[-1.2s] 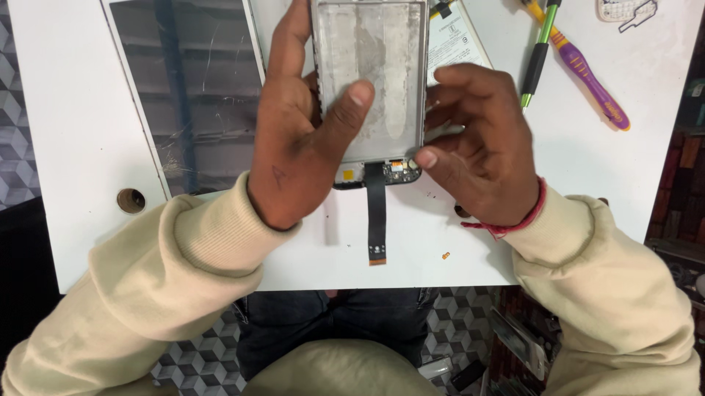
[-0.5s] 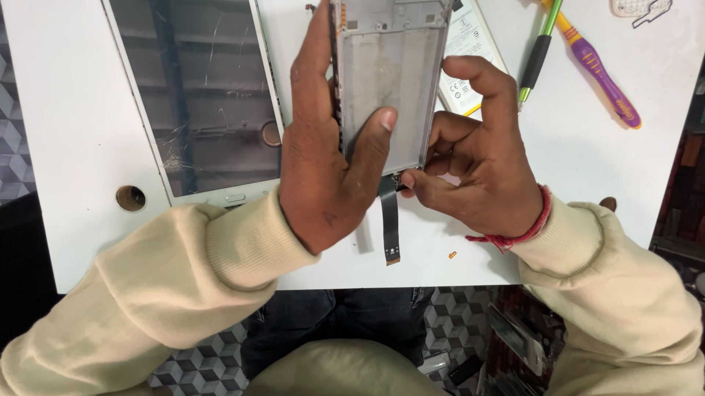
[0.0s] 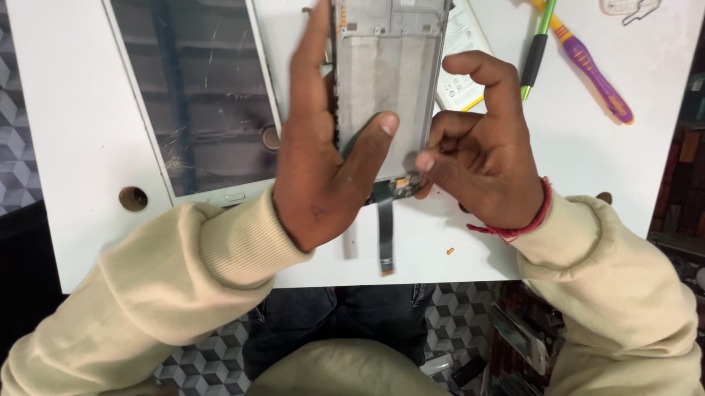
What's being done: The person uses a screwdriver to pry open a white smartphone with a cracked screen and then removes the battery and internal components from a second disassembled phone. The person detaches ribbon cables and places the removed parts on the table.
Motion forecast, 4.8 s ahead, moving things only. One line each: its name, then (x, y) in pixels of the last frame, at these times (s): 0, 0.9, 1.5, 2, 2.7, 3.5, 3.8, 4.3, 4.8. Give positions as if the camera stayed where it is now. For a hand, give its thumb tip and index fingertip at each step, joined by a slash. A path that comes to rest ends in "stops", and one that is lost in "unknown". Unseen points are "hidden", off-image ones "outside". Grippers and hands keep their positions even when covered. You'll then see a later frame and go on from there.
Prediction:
disassembled phone frame with black ribbon cable: (387, 84) (398, 172) (378, 152) (372, 151) stops
left hand: (387, 120)/(323, 25) (389, 138)/(417, 76) (354, 120)/(371, 65) (340, 115)/(373, 69) (335, 115)/(359, 76) (338, 108)/(353, 75) (333, 109)/(351, 79) (322, 106)/(345, 81) (330, 113)/(356, 79)
right hand: (425, 152)/(453, 65) (429, 136)/(440, 82) (408, 197)/(417, 185) (441, 235)/(414, 231) (407, 229)/(404, 228) (412, 223)/(393, 229) (411, 221)/(393, 228) (404, 226)/(389, 221) (410, 226)/(389, 225)

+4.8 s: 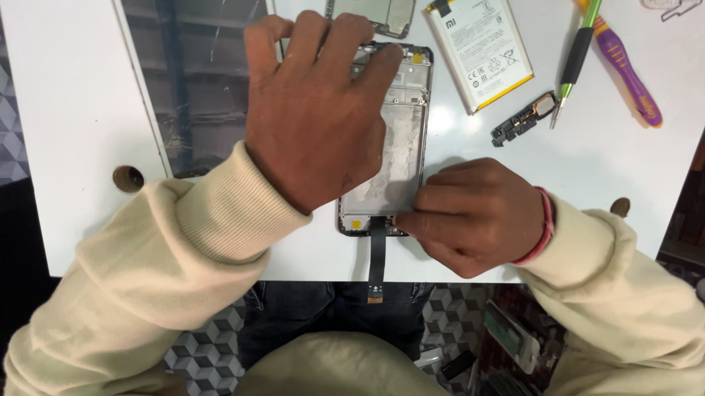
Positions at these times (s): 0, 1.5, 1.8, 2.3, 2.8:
right hand: (423, 223)/(401, 220) (429, 227)/(415, 221) (412, 221)/(423, 216) (411, 223)/(415, 215) (429, 226)/(402, 228)

